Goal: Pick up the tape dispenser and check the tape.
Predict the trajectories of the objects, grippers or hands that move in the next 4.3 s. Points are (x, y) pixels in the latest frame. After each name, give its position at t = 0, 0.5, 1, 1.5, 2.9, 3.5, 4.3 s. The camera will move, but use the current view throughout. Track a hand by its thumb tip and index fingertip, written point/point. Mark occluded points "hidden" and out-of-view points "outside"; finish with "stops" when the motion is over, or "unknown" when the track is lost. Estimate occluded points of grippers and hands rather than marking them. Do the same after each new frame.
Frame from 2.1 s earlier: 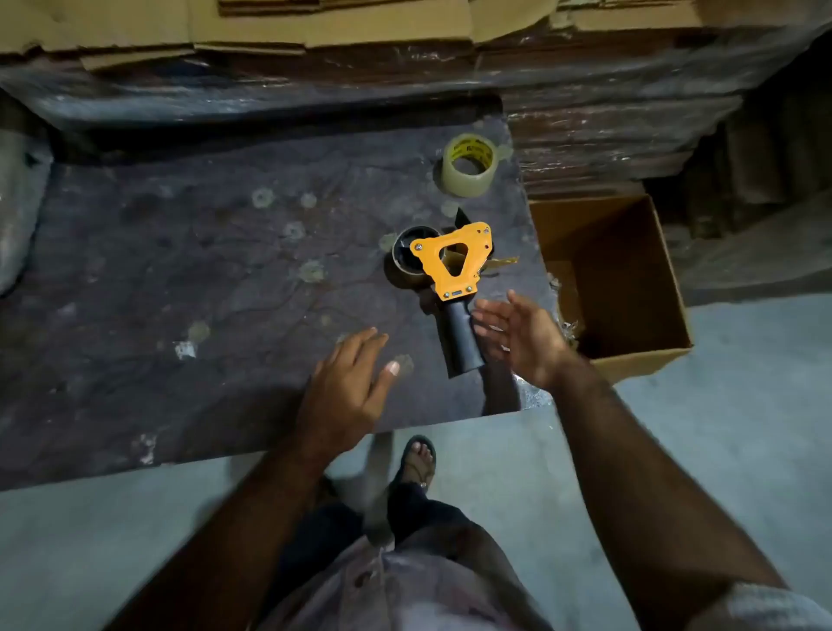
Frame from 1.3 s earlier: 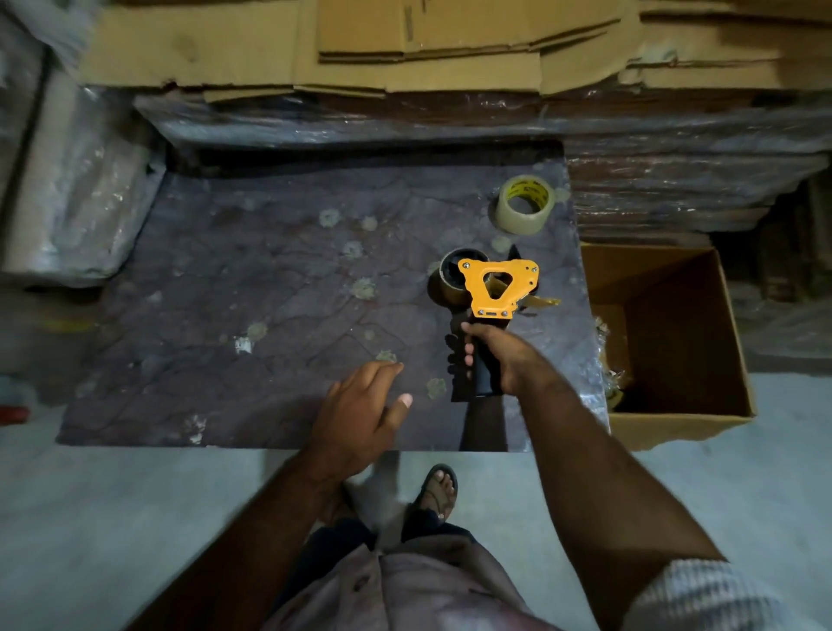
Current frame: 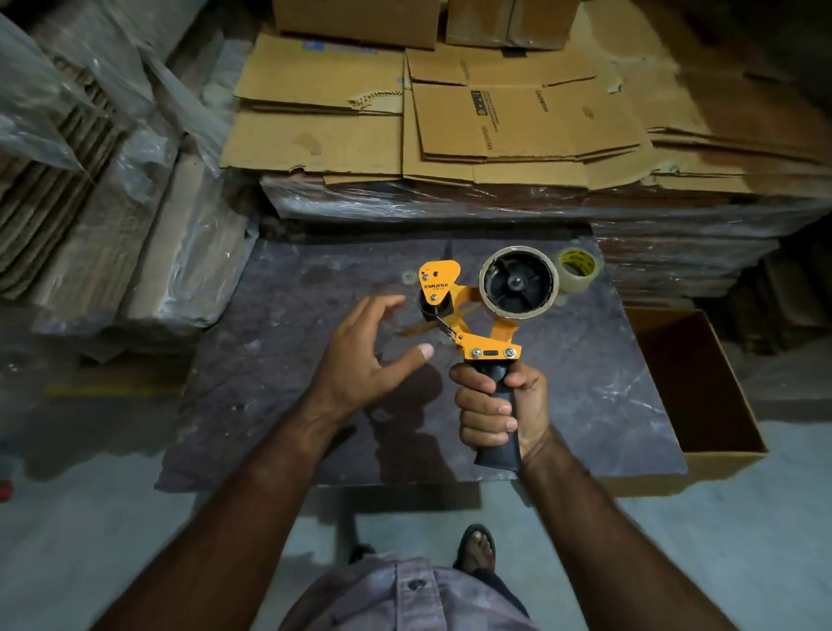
orange tape dispenser with black handle: (484, 345) (484, 318) (556, 286) (603, 317) (595, 307) (588, 302) (556, 306)
nearly empty brown tape roll: (519, 282) (526, 259) (611, 222) (661, 248) (627, 253) (617, 249) (571, 243)
left hand: (426, 347)/(405, 303) (414, 290)/(409, 291) (516, 292)/(491, 220) (557, 237)/(551, 227) (570, 305)/(549, 276) (550, 291)/(536, 289) (593, 262)/(552, 201)
right hand: (486, 378)/(477, 385) (477, 345)/(464, 363) (555, 307)/(550, 339) (607, 343)/(604, 367) (569, 332)/(590, 350) (567, 329)/(589, 345) (529, 339)/(556, 352)

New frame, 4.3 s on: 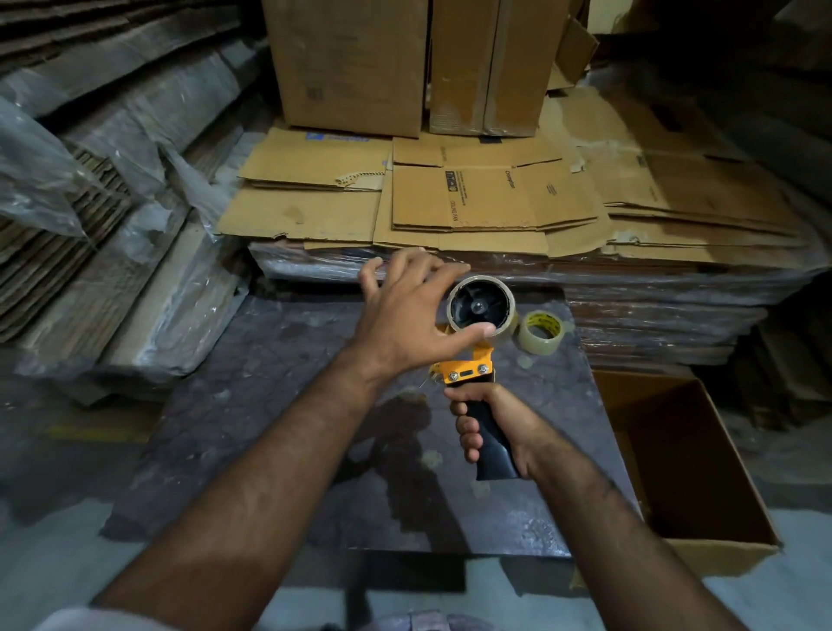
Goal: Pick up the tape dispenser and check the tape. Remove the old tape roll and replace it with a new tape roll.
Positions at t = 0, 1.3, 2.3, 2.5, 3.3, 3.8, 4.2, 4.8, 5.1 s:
orange tape dispenser with black handle: (465, 366) (436, 400) (466, 432) (466, 429) (469, 441) stops
nearly empty brown tape roll: (480, 307) (467, 362) (484, 398) (484, 394) (489, 400) (489, 398) (490, 402) (507, 380) (506, 374)
left hand: (487, 325)/(460, 269) (397, 346)/(394, 323) (408, 440)/(415, 435) (416, 432)/(423, 423) (479, 392)/(476, 387) (475, 391)/(472, 378) (479, 390)/(476, 380) (504, 362)/(490, 383) (468, 377)/(473, 375)
right hand: (442, 397)/(464, 411) (414, 423)/(427, 440) (470, 445)/(451, 459) (491, 443)/(475, 454) (500, 408)/(504, 396) (503, 404)/(509, 393) (507, 410)/(511, 397) (492, 409)/(519, 359) (490, 398)/(517, 342)

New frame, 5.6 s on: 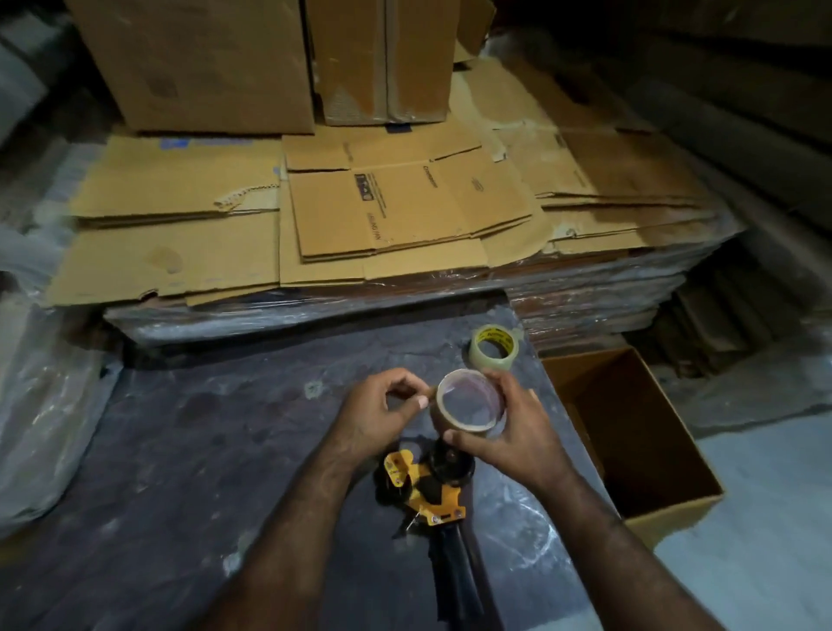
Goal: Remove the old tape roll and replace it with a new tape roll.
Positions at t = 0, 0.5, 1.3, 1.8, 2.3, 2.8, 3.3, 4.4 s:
nearly empty brown tape roll: (468, 403) (441, 352) (428, 351) stops
clear tape roll with yellow core: (493, 349) (493, 349) (479, 352) (394, 487) (430, 544) (457, 548) (481, 496) (448, 447)
left hand: (424, 403)/(428, 391) (404, 403)/(400, 379) (433, 414)/(431, 396) (378, 484)/(362, 448) (386, 528)/(378, 531) (387, 518)/(382, 519) (416, 505)/(397, 470) (453, 476)/(423, 431)
right hand: (446, 436)/(477, 374) (429, 371)/(452, 338) (475, 371)/(472, 359) (401, 531)/(392, 506) (392, 597)/(437, 503) outside/(451, 473) (475, 566)/(487, 441) (455, 491)/(454, 407)

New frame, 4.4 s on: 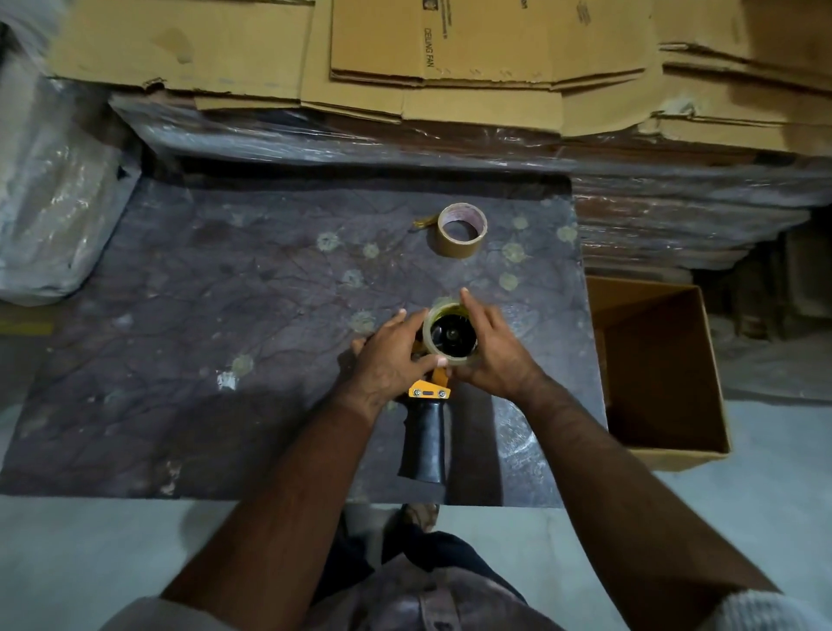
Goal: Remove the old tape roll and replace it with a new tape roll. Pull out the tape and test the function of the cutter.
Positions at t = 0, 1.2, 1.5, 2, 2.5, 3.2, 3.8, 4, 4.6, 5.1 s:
orange tape dispenser with black handle: (428, 389) (428, 389) (428, 389) (428, 389) (428, 389) (417, 387) (323, 372) (300, 378) (341, 380) (384, 353)
clear tape roll with yellow core: (451, 332) (453, 345) (448, 341) (451, 346) (449, 346) (449, 347) (371, 305) (350, 311) (410, 328) (450, 303)
left hand: (447, 359)/(428, 308) (435, 369)/(433, 319) (423, 354)/(430, 319) (410, 358)/(421, 323) (356, 435)/(373, 383) (294, 449)/(315, 396) (272, 344)/(276, 288) (294, 336)/(293, 299) (341, 334)/(334, 326) (362, 312)/(349, 304)
right hand: (446, 374)/(469, 292) (457, 386)/(486, 314) (466, 377)/(480, 314) (458, 389)/(479, 330) (483, 397)/(421, 431) (424, 410)/(410, 425) (290, 408)/(288, 436) (266, 414)/(259, 442) (300, 413)/(294, 436) (340, 384)/(339, 410)

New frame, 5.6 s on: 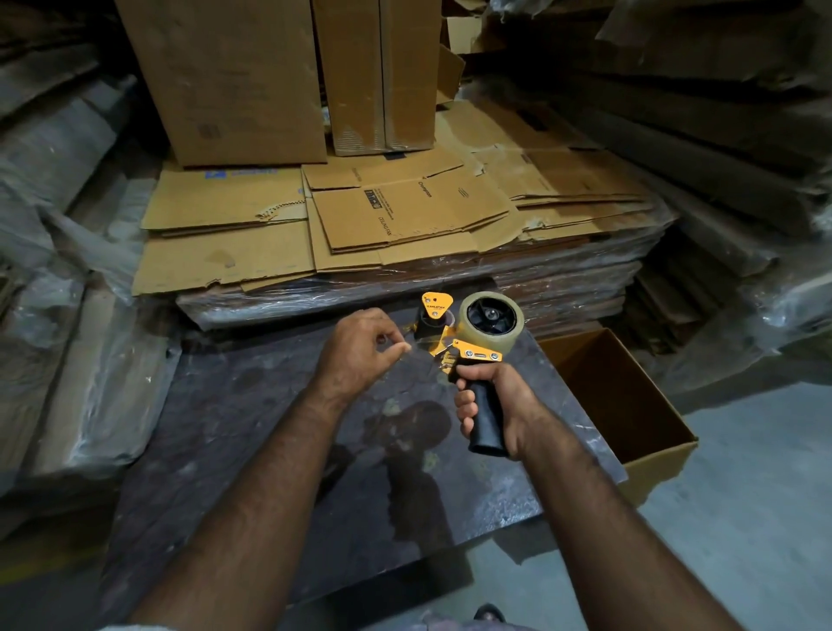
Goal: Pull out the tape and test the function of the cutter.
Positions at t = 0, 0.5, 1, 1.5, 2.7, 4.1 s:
orange tape dispenser with black handle: (471, 354) (490, 354) (503, 354) (488, 373) (471, 375) (466, 405)
clear tape roll with yellow core: (489, 323) (506, 321) (517, 317) (492, 328) (480, 334) (467, 347)
left hand: (409, 348)/(402, 350) (417, 350)/(409, 350) (405, 339)/(399, 336) (403, 315)/(386, 300) (451, 394)/(414, 309) (393, 322)/(397, 318)
right hand: (454, 377)/(462, 386) (475, 380)/(486, 388) (490, 381)/(501, 391) (483, 403)/(495, 412) (461, 407)/(473, 415) (470, 437)/(472, 443)

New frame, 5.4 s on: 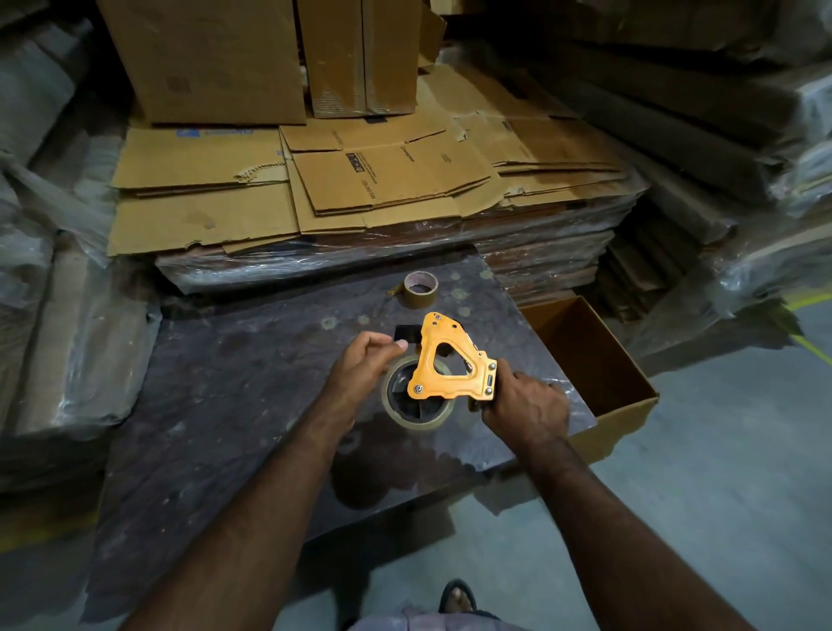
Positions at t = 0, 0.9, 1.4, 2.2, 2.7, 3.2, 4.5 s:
orange tape dispenser with black handle: (468, 373) (529, 375) (526, 361) (546, 356) (565, 364) (568, 359) (562, 426)
clear tape roll with yellow core: (417, 393) (482, 394) (481, 357) (572, 323) (587, 327) (587, 315) (571, 381)
left hand: (404, 341)/(398, 345) (501, 381)/(471, 376) (473, 315)/(476, 340) (470, 334)/(495, 391) (495, 334)/(491, 348) (478, 309)/(484, 318) (510, 381)/(508, 381)
right hand: (472, 390)/(497, 373) (539, 391)/(551, 378) (524, 392)/(540, 393) (532, 374)/(534, 391) (551, 384)/(554, 403) (554, 380)/(559, 401) (555, 443)/(561, 462)

